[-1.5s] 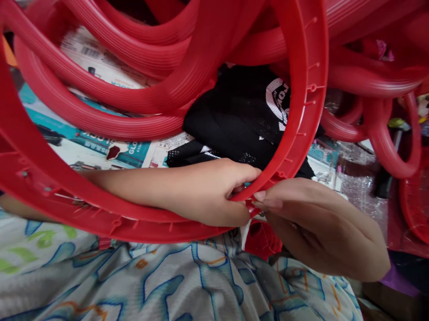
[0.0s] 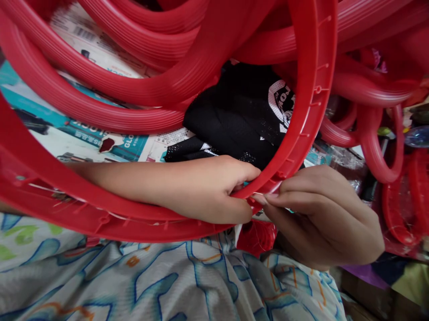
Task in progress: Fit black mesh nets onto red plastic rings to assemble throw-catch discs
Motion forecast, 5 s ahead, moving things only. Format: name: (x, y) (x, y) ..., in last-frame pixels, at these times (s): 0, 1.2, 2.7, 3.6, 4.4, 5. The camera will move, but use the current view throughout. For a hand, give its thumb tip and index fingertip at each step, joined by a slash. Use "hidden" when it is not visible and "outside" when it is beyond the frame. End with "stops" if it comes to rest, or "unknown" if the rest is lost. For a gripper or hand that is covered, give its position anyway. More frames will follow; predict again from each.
red plastic ring half with pegs: (308, 111) (310, 132) (314, 123) (295, 123) (291, 133) (293, 137)
thin LED string wire: (256, 198) (247, 212) (269, 194) (267, 181) (273, 192) (269, 177)
left hand: (249, 208)/(262, 207) (238, 220)/(255, 220) (244, 217)/(255, 201) (279, 193)/(262, 195) (266, 195)/(266, 182) (266, 192)/(266, 186)
right hand: (260, 195)/(268, 203) (253, 224)/(256, 220) (275, 186)/(274, 192) (269, 178)/(273, 186) (287, 187)/(277, 191) (272, 170)/(274, 179)

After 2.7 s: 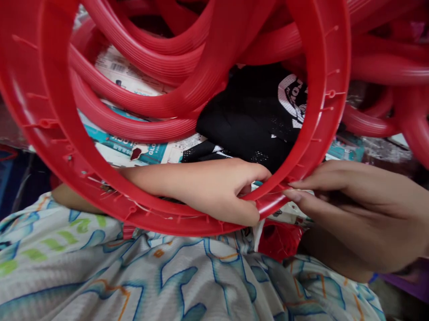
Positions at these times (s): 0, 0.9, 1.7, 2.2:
red plastic ring half with pegs: (324, 116) (304, 118) (302, 128) (304, 132)
thin LED string wire: (282, 193) (279, 180) (287, 190) (282, 176)
left hand: (258, 217)/(269, 201) (293, 191)/(276, 195) (281, 194)/(280, 181) (280, 191)/(281, 185)
right hand: (288, 184)/(288, 190) (282, 177)/(286, 184) (301, 184)/(291, 190) (284, 168)/(287, 177)

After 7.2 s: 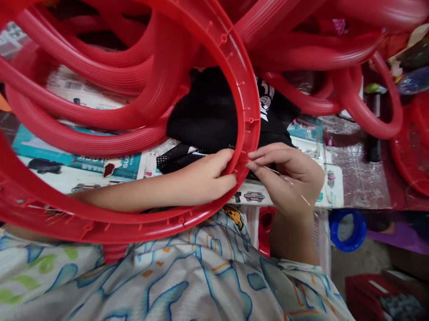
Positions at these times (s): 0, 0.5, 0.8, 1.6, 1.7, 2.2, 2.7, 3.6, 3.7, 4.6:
red plastic ring half with pegs: (249, 120) (249, 108) (244, 107) (248, 112) (247, 115) (247, 117) (244, 111) (244, 107) (243, 107) (237, 117)
thin LED string wire: (275, 172) (281, 146) (270, 148) (289, 170) (285, 176) (268, 200) (280, 194) (307, 136) (306, 132) (298, 113)
left hand: (241, 174)/(243, 167) (238, 181)/(247, 150) (246, 164)/(243, 156) (243, 169)/(247, 165) (242, 171)/(244, 167) (241, 186)/(239, 179) (244, 187)/(247, 174) (241, 195)/(245, 183) (247, 195)/(250, 184) (235, 184)/(238, 168)
right hand: (248, 164)/(255, 164) (243, 145)/(249, 145) (237, 150)/(243, 147) (245, 152)/(251, 153) (245, 160)/(249, 161) (245, 170)/(257, 184) (238, 169)/(249, 175) (238, 149)/(243, 144) (237, 154)/(241, 146) (236, 141)/(239, 142)

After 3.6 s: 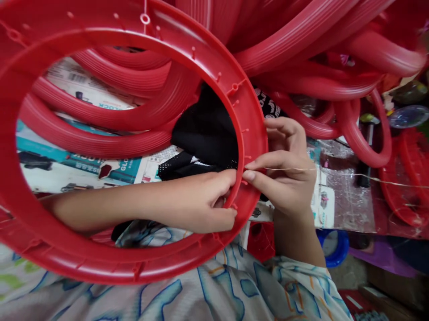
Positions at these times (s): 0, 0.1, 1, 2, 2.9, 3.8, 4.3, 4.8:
red plastic ring half with pegs: (252, 129) (251, 129) (243, 135) (244, 136) (244, 143) (242, 140) (241, 138) (241, 145)
thin LED string wire: (312, 169) (311, 166) (304, 144) (304, 159) (285, 197) (289, 177) (295, 174) (290, 182)
left hand: (240, 215)/(244, 202) (247, 217)/(250, 204) (233, 200)/(237, 184) (238, 187)/(236, 191) (241, 196)/(239, 201) (247, 187)/(244, 188) (247, 165)/(247, 146) (240, 187)/(241, 171)
right hand: (242, 169)/(248, 167) (240, 173)/(246, 168) (240, 160)/(243, 162) (235, 166)/(243, 163) (240, 184)/(245, 183) (240, 166)/(246, 170) (247, 164)/(245, 165) (252, 170)/(249, 171)

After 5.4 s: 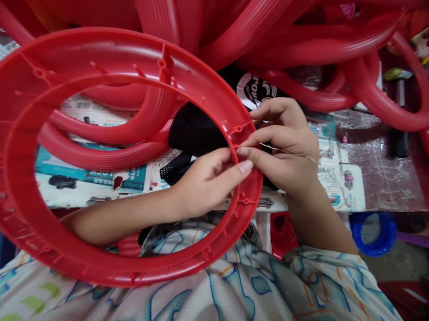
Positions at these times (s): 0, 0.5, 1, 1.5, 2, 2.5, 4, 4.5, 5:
red plastic ring half with pegs: (237, 125) (238, 124) (228, 126) (219, 120) (225, 128) (225, 125) (233, 143) (230, 143) (231, 146)
thin LED string wire: (295, 155) (296, 144) (281, 153) (276, 142) (281, 160) (280, 161) (295, 203) (298, 201) (292, 225)
left hand: (255, 160)/(252, 168) (247, 174)/(244, 184) (237, 184)/(232, 197) (248, 170)/(242, 153) unknown
right hand: (239, 146)/(240, 147) (246, 146)/(246, 143) (232, 158)/(232, 158) (227, 154)/(232, 152) (228, 169)/(235, 163) (226, 170)/(235, 166) (239, 181)/(236, 185) (237, 191)/(236, 185) (241, 187)/(240, 187)

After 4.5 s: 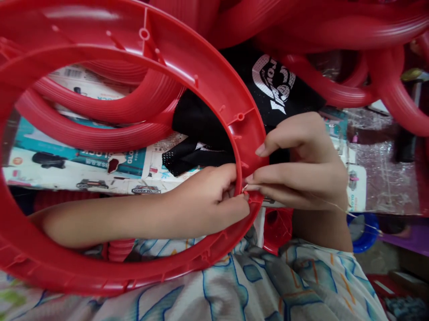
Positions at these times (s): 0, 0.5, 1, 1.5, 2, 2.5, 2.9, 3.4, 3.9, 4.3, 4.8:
red plastic ring half with pegs: (245, 132) (246, 135) (248, 129) (246, 129) (247, 127) (246, 130) (246, 135) (250, 133) (249, 139) (257, 139) (259, 136)
thin LED string wire: (322, 200) (312, 225) (349, 222) (328, 211) (323, 231) (318, 212) (340, 240) (323, 235) (345, 254) (360, 269) hidden
left hand: (248, 199)/(252, 196) (247, 203)/(246, 203) (255, 198)/(252, 197) (246, 196)/(244, 200) (248, 196)/(250, 201) (246, 197)/(248, 203) (250, 202)/(245, 206) (252, 205)/(243, 211) (254, 204)/(250, 207) (257, 206)/(245, 211) (259, 211)/(249, 216)
right hand: (248, 184)/(249, 178) (253, 181)/(254, 180) (251, 183)/(262, 189) (248, 177)/(262, 184) (250, 181)/(263, 192) (249, 181)/(258, 186) (252, 187)/(253, 193) (252, 190)/(251, 190) (247, 199)/(249, 202) (253, 201)/(259, 214) (256, 206)/(261, 217)

